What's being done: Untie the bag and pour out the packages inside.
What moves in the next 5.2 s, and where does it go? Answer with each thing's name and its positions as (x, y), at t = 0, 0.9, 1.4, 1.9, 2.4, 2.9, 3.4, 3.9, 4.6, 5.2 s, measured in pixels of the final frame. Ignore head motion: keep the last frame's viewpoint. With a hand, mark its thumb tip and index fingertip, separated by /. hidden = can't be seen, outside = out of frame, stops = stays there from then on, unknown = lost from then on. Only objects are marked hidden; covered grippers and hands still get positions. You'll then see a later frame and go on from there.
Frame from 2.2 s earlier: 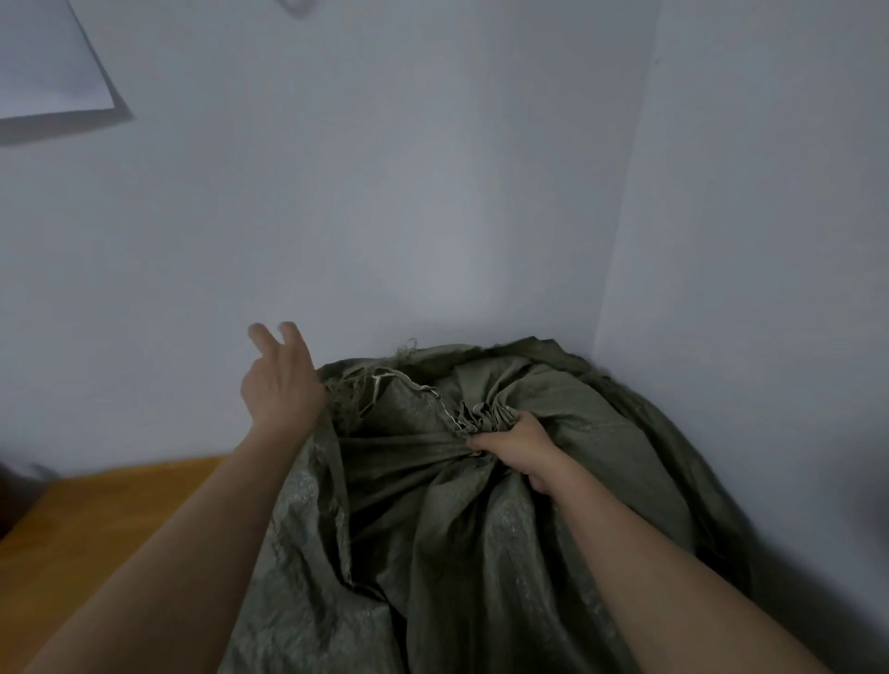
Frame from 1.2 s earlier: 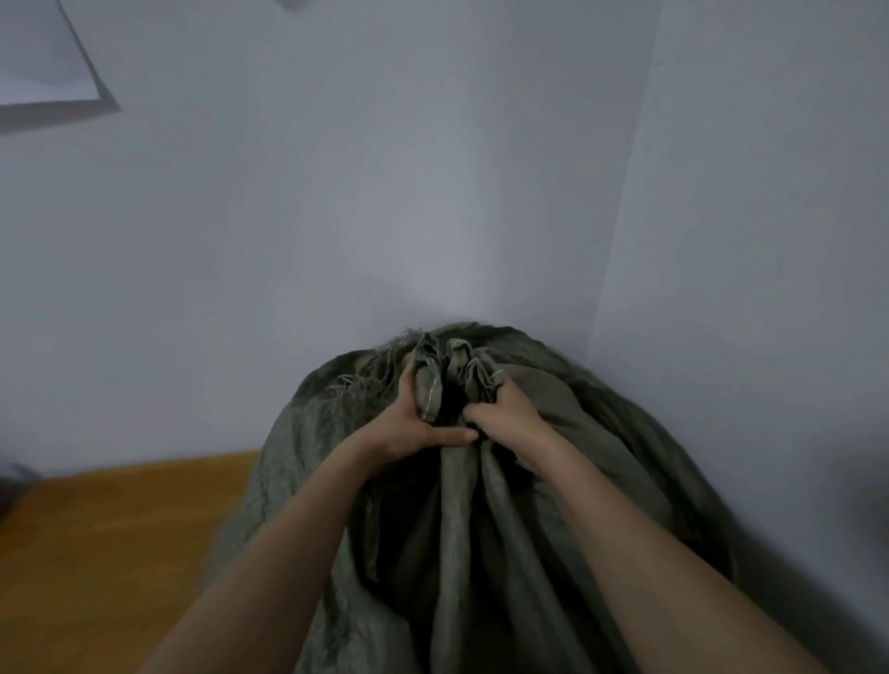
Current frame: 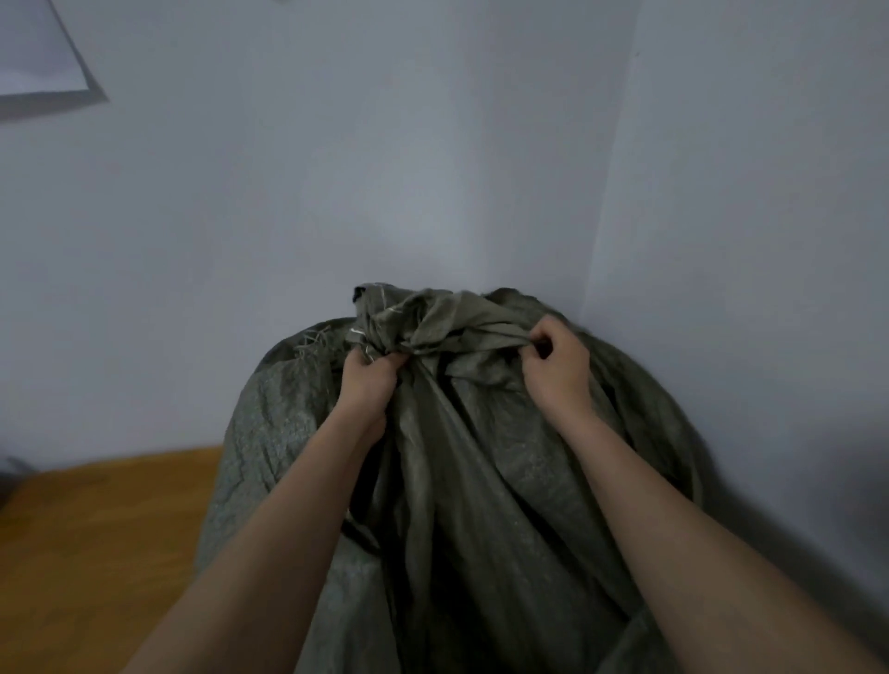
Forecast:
green woven sack: (451, 486) (424, 478) (441, 484) (449, 466) (465, 481) (460, 476) (455, 482) (446, 485) stops
left hand: (415, 349)/(410, 339) (397, 357)/(387, 355) (432, 404)/(430, 399) (378, 401)/(333, 369) (394, 414)/(331, 382) (485, 397)/(431, 352) (449, 391)/(443, 372) (402, 446)/(419, 423) (402, 427)/(414, 407) (437, 384)/(448, 372)
right hand: (524, 351)/(523, 353) (444, 379)/(464, 331) (432, 396)/(447, 376) (461, 328)/(470, 317) (489, 348)/(492, 341) (453, 377)/(450, 363) (451, 413)/(472, 363) (503, 409)/(494, 399) (470, 416)/(489, 389) (431, 425)/(464, 386)

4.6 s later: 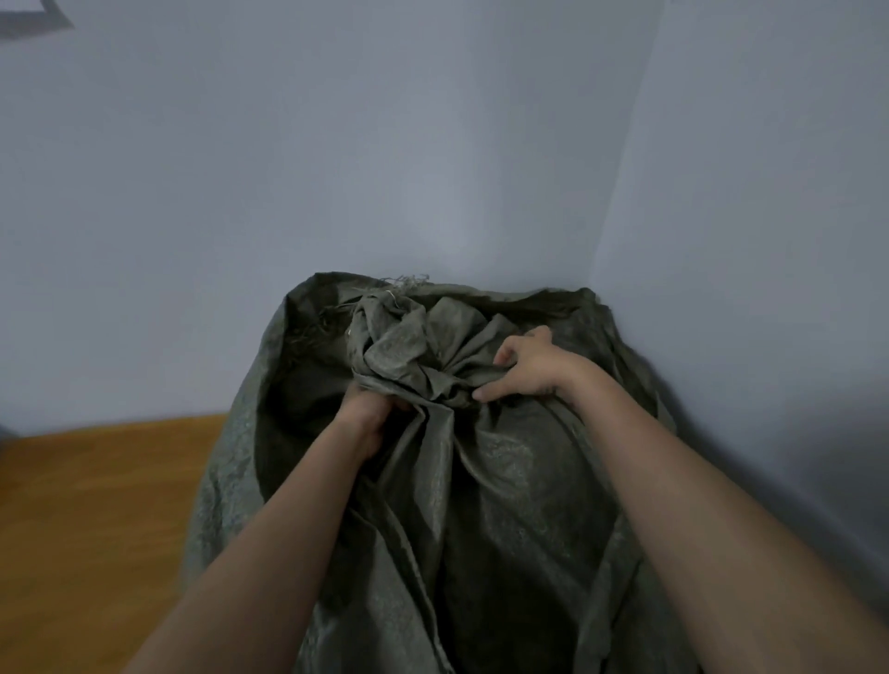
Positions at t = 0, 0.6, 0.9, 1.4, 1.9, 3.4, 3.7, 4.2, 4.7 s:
green woven sack: (438, 472) (445, 471) (461, 457) (465, 456) (467, 447) (442, 424) (442, 435) (432, 449) (426, 449)
left hand: (403, 405)/(415, 384) (442, 362)/(454, 350) (455, 368)/(419, 333) (450, 394)/(398, 347) (456, 378)/(441, 368) (462, 370)/(443, 349) (427, 365)/(422, 358) (416, 370)/(412, 366) (424, 342)/(440, 339)
right hand: (476, 396)/(495, 367) (435, 404)/(468, 363) (467, 302)/(492, 302) (468, 321)/(463, 292) (410, 360)/(424, 312) (431, 348)/(442, 320) (432, 384)/(439, 320) (452, 412)/(482, 322) (426, 401)/(463, 321)

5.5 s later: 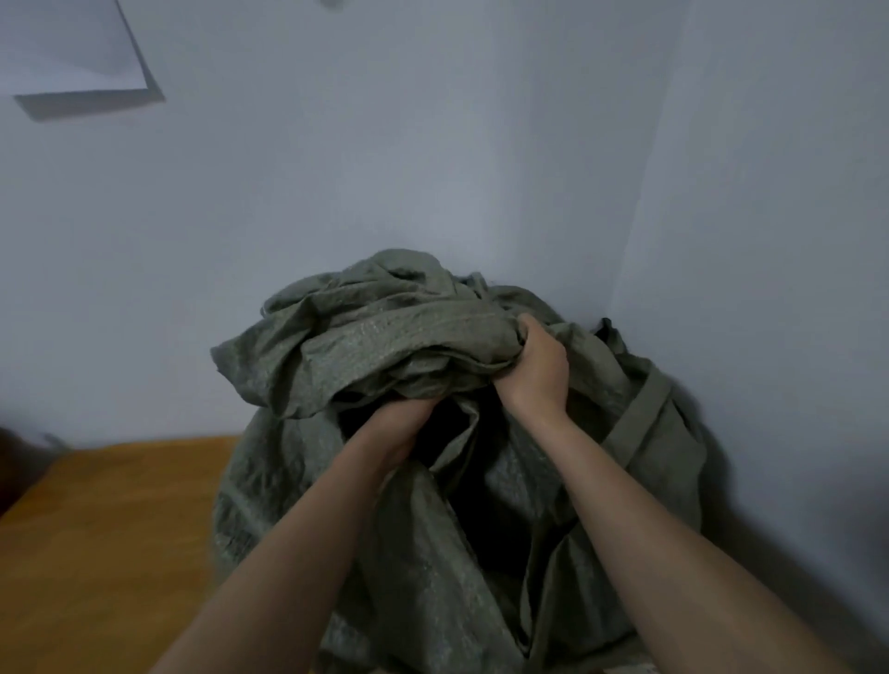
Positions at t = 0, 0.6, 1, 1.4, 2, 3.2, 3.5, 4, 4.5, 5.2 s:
green woven sack: (451, 445) (451, 468) (456, 477) (462, 480) (513, 421) (491, 402) (499, 388) (489, 367) (510, 365) (467, 374)
left hand: (454, 381)/(461, 377) (475, 382)/(463, 376) (436, 397)/(439, 391) (442, 398)/(452, 388) (458, 346)/(442, 335) (400, 277)/(446, 274) (411, 288)/(460, 279) (376, 283)/(317, 317) (419, 315)/(426, 318) (333, 292)/(356, 295)
right hand: (488, 337)/(497, 343) (489, 435)/(485, 387) (484, 436)/(509, 329) (443, 455)/(455, 387) (528, 322)/(534, 312) (444, 406)/(532, 264) (486, 327)/(505, 275) (543, 299)/(537, 297) (467, 297)/(459, 271) (488, 385)/(524, 240)

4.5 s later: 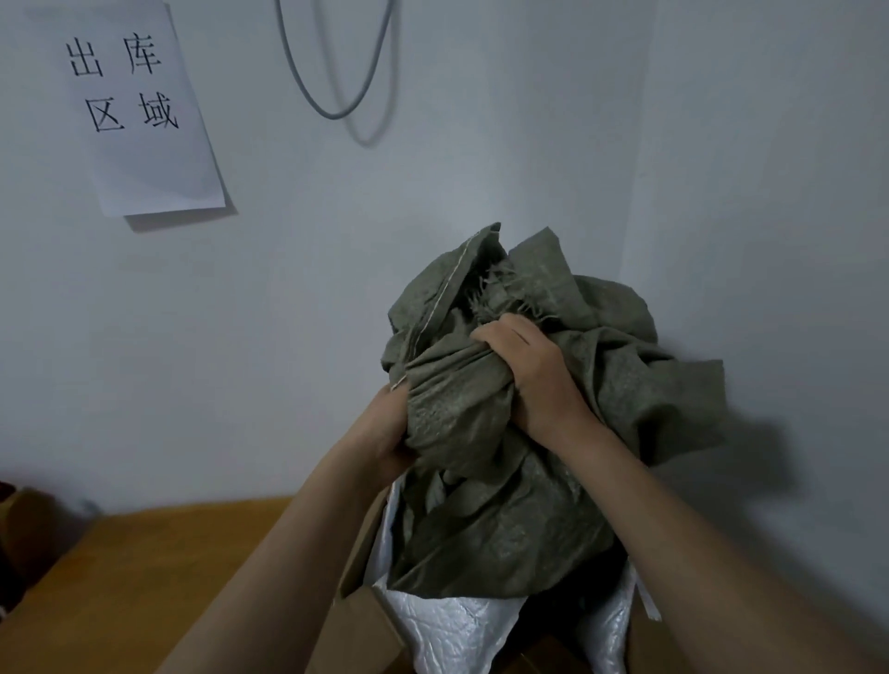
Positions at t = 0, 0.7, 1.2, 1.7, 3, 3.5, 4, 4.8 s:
green woven sack: (514, 410) (480, 419) (498, 406) (515, 394) (504, 437) (451, 424) (439, 397) (486, 360)
left hand: (441, 372)/(446, 375) (375, 355)/(393, 357) unknown
right hand: (478, 357)/(471, 338) (498, 430)/(520, 313) unknown

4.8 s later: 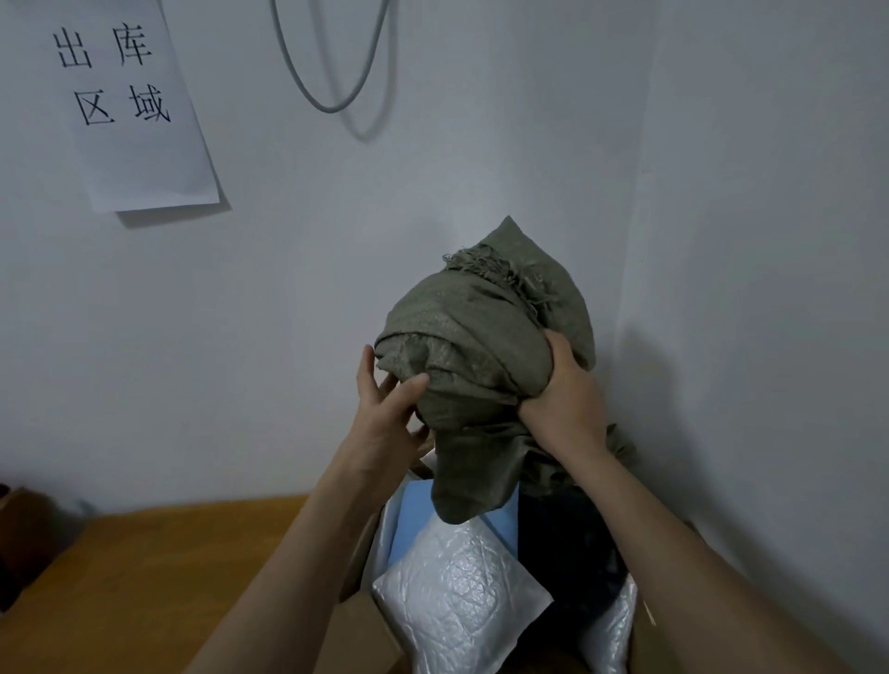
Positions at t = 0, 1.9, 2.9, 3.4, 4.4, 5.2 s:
green woven sack: (486, 361) (462, 358) (434, 368) (432, 401) (441, 431) (358, 439)
left hand: (434, 385)/(379, 336) (433, 420)/(461, 440) (355, 390)/(340, 394) (341, 391)/(326, 381) (307, 400)/(296, 386) unknown
right hand: (523, 393)/(537, 324) (522, 405)/(517, 376) (544, 400)/(551, 382) (516, 312)/(528, 276) (570, 365)/(564, 358) unknown

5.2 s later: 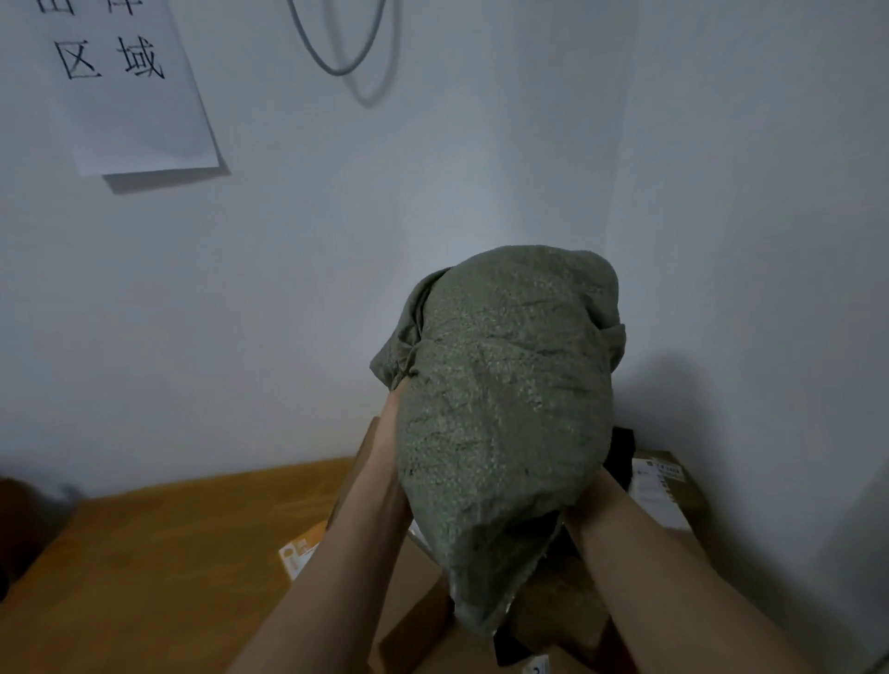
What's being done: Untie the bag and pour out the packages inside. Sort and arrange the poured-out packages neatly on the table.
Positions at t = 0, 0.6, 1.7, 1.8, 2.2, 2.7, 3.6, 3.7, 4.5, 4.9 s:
green woven sack: (416, 380) (381, 386) (251, 439) (233, 443) (170, 482) (160, 520) (143, 504) (143, 504) (129, 501) (129, 501)

